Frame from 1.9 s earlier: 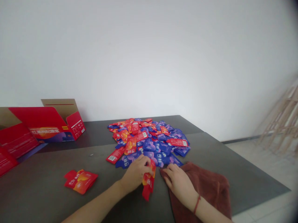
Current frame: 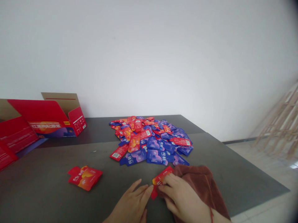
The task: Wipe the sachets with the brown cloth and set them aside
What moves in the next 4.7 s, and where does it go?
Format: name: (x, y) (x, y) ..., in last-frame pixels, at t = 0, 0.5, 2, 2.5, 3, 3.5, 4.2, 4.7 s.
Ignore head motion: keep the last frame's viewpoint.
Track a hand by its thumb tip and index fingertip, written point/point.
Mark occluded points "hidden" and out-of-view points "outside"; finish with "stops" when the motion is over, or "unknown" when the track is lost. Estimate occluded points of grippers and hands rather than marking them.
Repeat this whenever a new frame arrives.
brown cloth: (197, 189) (210, 193) (203, 191) (198, 188) (205, 189) (213, 191) (187, 169) (191, 175)
red sachet: (162, 180) (163, 182) (159, 185) (158, 181) (164, 179) (164, 175) (151, 165) (151, 173)
left hand: (145, 211)/(156, 190) (146, 205)/(155, 193) (146, 207)/(157, 194) (147, 204)/(158, 187) (153, 186)/(162, 176) (153, 178)/(157, 176) (143, 160)/(142, 163) (145, 170)/(142, 175)
right hand: (165, 196)/(158, 194) (172, 175)/(170, 176) (168, 189)/(159, 182) (161, 200)/(153, 190) (172, 192)/(160, 182) (181, 166)/(173, 158) (160, 150)/(155, 146) (157, 173)/(152, 167)

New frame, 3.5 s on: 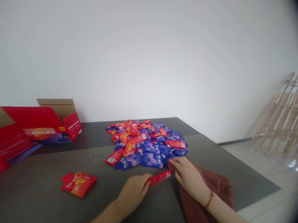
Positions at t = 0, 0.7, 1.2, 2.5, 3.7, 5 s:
brown cloth: (206, 192) (182, 171) (185, 177) (193, 178) stops
red sachet: (81, 185) (81, 185) (81, 185) (81, 185) (68, 172) (83, 166)
red sachet: (159, 178) (146, 168) (146, 176) (135, 180) (101, 167) hidden
left hand: (148, 181)/(152, 180) (139, 164)/(138, 167) (140, 174)/(137, 179) (118, 184)/(132, 175) (89, 173)/(84, 163) (105, 159)/(108, 158)
right hand: (176, 168)/(167, 161) (156, 153)/(151, 150) (153, 176)/(148, 171) (159, 173)/(152, 169) stops

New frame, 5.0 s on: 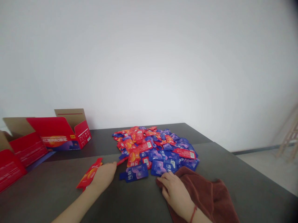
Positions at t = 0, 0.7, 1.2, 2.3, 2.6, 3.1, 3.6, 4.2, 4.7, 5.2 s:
brown cloth: (204, 195) (204, 205) (207, 208) (202, 204) (202, 204) (198, 202) (214, 207) (217, 207) stops
red sachet: (121, 162) (151, 204) (157, 201) (155, 200) (156, 199) (152, 202) (160, 199) (161, 198) stops
left hand: (110, 169)/(114, 168) (143, 183)/(153, 179) (152, 211)/(154, 182) (146, 208)/(157, 190) (145, 209)/(155, 187) (145, 209)/(155, 187) (144, 210)/(156, 189) stops
right hand: (165, 186)/(157, 182) (165, 186)/(158, 181) (164, 200)/(156, 195) (162, 206)/(153, 199) (164, 205)/(155, 199) (157, 203)/(151, 200) (172, 197)/(163, 191) (177, 204)/(165, 197) (176, 194)/(166, 189) (174, 192)/(167, 187)

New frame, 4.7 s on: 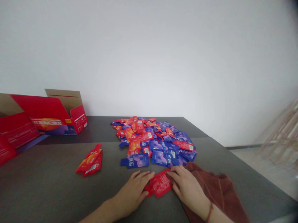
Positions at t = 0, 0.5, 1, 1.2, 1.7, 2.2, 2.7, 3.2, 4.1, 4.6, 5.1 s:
brown cloth: (213, 192) (212, 191) (216, 193) (218, 194) (211, 193) (197, 188) (191, 189) (211, 190) (192, 190) (211, 190) (203, 186)
red sachet: (161, 184) (161, 184) (164, 184) (166, 182) (161, 186) (153, 188) (147, 188) (160, 187) (152, 182) (159, 185) (158, 186)
left hand: (144, 195)/(156, 176) (145, 194)/(156, 177) (152, 193)/(159, 180) (152, 184)/(157, 183) (142, 186)/(146, 184) (144, 190)/(145, 184) (139, 185)/(144, 187) (145, 186)/(145, 188) (144, 189)/(145, 190) (144, 187)/(145, 188) (143, 187)/(145, 188)
right hand: (175, 181)/(166, 176) (173, 179)/(166, 174) (179, 177)/(172, 172) (184, 172)/(179, 165) (171, 182)/(164, 182) (156, 191)/(151, 185) (149, 191)/(147, 186) (175, 191)/(166, 186) (152, 200)/(147, 194) (174, 184)/(166, 180) (166, 186)/(158, 181)

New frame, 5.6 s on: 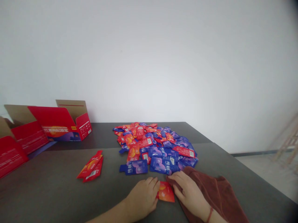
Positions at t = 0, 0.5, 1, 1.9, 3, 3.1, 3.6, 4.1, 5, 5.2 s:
brown cloth: (212, 195) (212, 192) (212, 194) (208, 197) (189, 196) (189, 195) (189, 192) (205, 194) (202, 200) (196, 199)
red sachet: (165, 191) (104, 159) (89, 158) stops
blue sachet: (136, 167) (136, 167) (136, 167) (160, 191) (143, 195) (142, 195) (142, 195) (153, 192) (151, 194) (147, 195)
left hand: (158, 200)/(162, 185) (94, 168)/(103, 157) (101, 164)/(107, 161) (151, 201)/(154, 188) (139, 193)/(146, 180) (139, 193)/(146, 180) (139, 193)/(151, 180) (139, 193)/(150, 178) (139, 192)/(151, 179) (139, 192)/(152, 184)
right hand: (176, 186)/(167, 181) (175, 186)/(167, 181) (175, 186)/(167, 182) (168, 172)/(164, 171) (148, 196)/(146, 189) (147, 202)/(143, 191) (149, 203)/(144, 196) (166, 189)/(163, 187) (164, 204)/(154, 197) (155, 204)/(148, 199)

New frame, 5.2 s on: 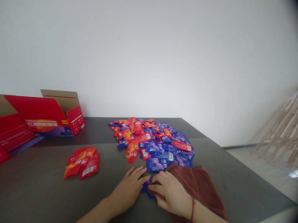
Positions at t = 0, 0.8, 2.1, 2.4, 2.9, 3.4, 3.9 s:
brown cloth: (196, 189) (197, 189) (209, 183) (207, 179) (209, 181) (210, 182) (202, 184)
red sachet: (74, 167) (74, 167) (74, 167) (74, 167) (55, 164) stops
red sachet: (90, 167) (90, 167) (90, 167) (90, 167) (79, 155) stops
red sachet: (86, 153) (86, 153) (86, 153) (86, 153) (82, 147) stops
blue sachet: (149, 188) (151, 188) (171, 185) (138, 186) (79, 167) stops
red sachet: (132, 150) (132, 150) (132, 150) (132, 150) (132, 150) (133, 145) (139, 178)
left hand: (139, 186)/(152, 177) (150, 202)/(152, 182) (169, 201)/(173, 182) (130, 193)/(145, 182) (92, 159)/(95, 153) (130, 154)/(132, 144) (123, 194)/(138, 172)
right hand: (156, 196)/(149, 192) (160, 203)/(152, 199) (174, 172)/(168, 171) (174, 173)/(168, 169) (174, 173)/(168, 170) (173, 177)/(165, 172) (162, 168)/(157, 166)

